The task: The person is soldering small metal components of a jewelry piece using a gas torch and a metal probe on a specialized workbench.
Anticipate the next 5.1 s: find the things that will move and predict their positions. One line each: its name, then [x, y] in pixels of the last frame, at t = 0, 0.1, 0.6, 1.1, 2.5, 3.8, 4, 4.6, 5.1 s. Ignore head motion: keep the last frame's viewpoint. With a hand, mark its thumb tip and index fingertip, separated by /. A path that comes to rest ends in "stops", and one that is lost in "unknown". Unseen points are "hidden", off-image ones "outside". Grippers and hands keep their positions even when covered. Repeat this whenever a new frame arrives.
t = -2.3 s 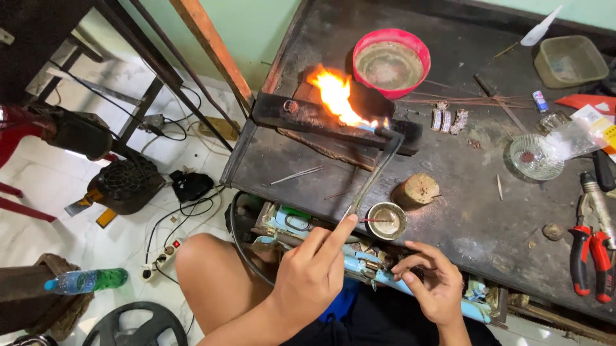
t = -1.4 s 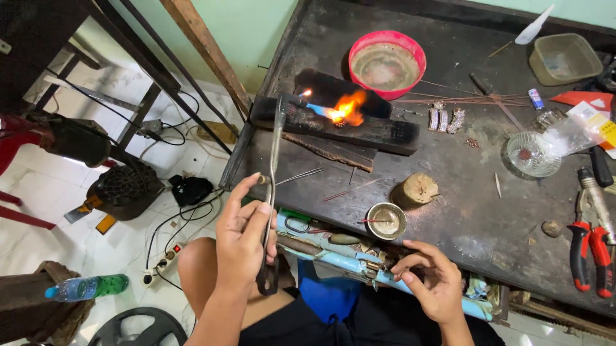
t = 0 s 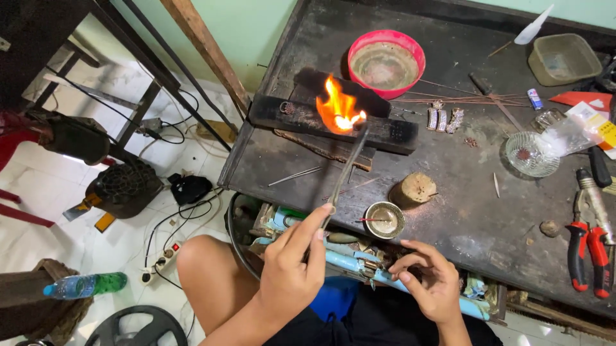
gas torch with black hose: [341, 183] [344, 182] [294, 161] [278, 169] [294, 172] [291, 168] [295, 169] [339, 178] [340, 179]
left hand: [318, 233]/[326, 206] [321, 231]/[332, 204] [277, 189]/[285, 154] [264, 207]/[264, 178] [280, 220]/[280, 193] [276, 211]/[277, 182] [279, 214]/[280, 186] [307, 231]/[327, 206] [310, 231]/[329, 208]
right hand: [401, 269]/[402, 242] [401, 269]/[402, 241] [401, 269]/[402, 242] [395, 264]/[389, 259] stops

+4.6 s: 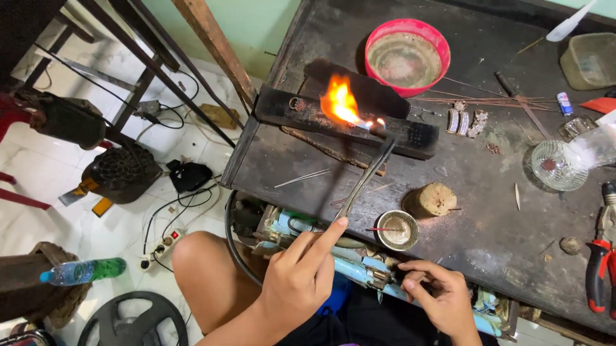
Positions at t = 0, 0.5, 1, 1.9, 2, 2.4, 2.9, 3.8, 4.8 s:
gas torch with black hose: [356, 190] [357, 191] [356, 191] [356, 189] [357, 189] [356, 188] [366, 193] [342, 189] [306, 175]
left hand: [319, 245]/[343, 222] [322, 246]/[344, 223] [321, 245]/[344, 220] [319, 243]/[344, 218] [319, 243]/[345, 218] [321, 243]/[343, 217] [325, 245]/[347, 225] [317, 240]/[321, 213] [290, 227]/[289, 195]

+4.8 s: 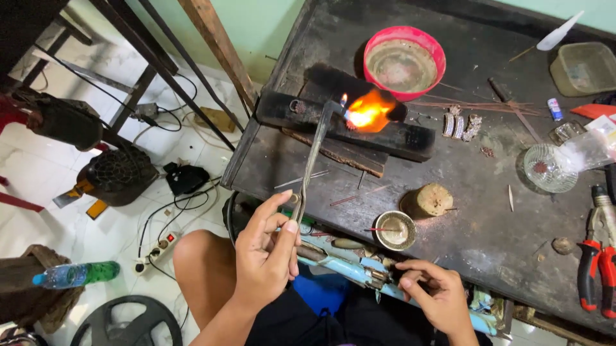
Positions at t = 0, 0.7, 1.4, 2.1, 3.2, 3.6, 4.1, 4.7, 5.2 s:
gas torch with black hose: [307, 175] [306, 175] [305, 174] [306, 163] [320, 175] [320, 177] [319, 177] [314, 166] [277, 122]
left hand: [291, 225]/[290, 194] [289, 223]/[289, 193] [286, 227]/[285, 199] [284, 213]/[288, 181] [299, 226]/[304, 197] [300, 227]/[305, 198] [298, 225]/[304, 196] [287, 211]/[298, 177] [253, 145]/[267, 117]

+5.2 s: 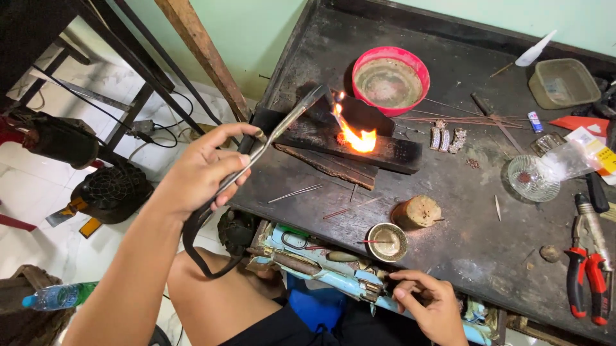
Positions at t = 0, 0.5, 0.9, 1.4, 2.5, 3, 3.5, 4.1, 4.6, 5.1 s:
gas torch with black hose: [269, 139] [263, 136] [264, 140] [311, 190] [309, 186] [313, 189] [356, 201] [353, 199] stops
left hand: [246, 161]/[260, 135] [239, 150]/[259, 126] [242, 158]/[260, 128] [293, 237]/[295, 211] [291, 231]/[296, 204] [293, 238]/[296, 214] [334, 259]/[348, 233] [329, 257]/[343, 229] [329, 256]/[344, 227] [324, 255]/[340, 226]

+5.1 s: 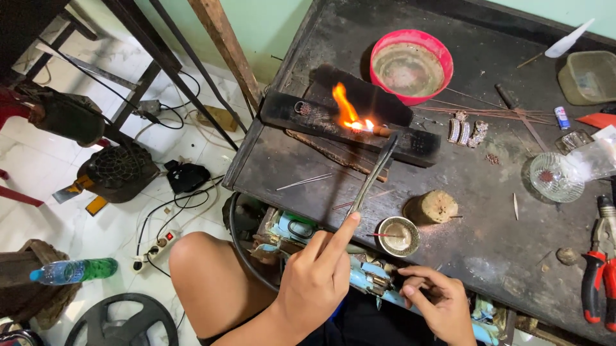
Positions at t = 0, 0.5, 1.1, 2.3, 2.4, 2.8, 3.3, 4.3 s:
gas torch with black hose: [367, 186] [310, 176] [296, 172] [318, 167] [318, 168] [321, 166] [117, 144] [242, 122]
light blue tool drawer: [373, 276] [373, 276] [373, 276] [373, 276] [373, 276] [373, 276] [373, 276] [394, 295]
left hand: [335, 246]/[354, 218] [296, 223]/[296, 193] [282, 209]/[285, 179] [299, 209]/[303, 181] [300, 209]/[305, 180] [301, 209]/[308, 178] [160, 203]/[153, 195] [232, 125]/[240, 128]
right hand: [404, 283]/[398, 274] [406, 283]/[400, 272] [405, 282]/[400, 273] [404, 281]/[398, 272] [404, 282]/[399, 272] [404, 281]/[399, 272] [392, 285]/[392, 273] [371, 296]/[378, 280]

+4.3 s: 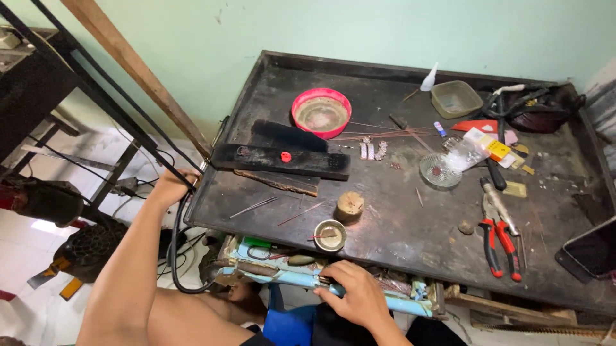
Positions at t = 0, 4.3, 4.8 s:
light blue tool drawer: [325, 279] [323, 301] [323, 301]
left hand: [192, 176]/[200, 178] [357, 325]/[355, 317] [356, 297]/[347, 303]

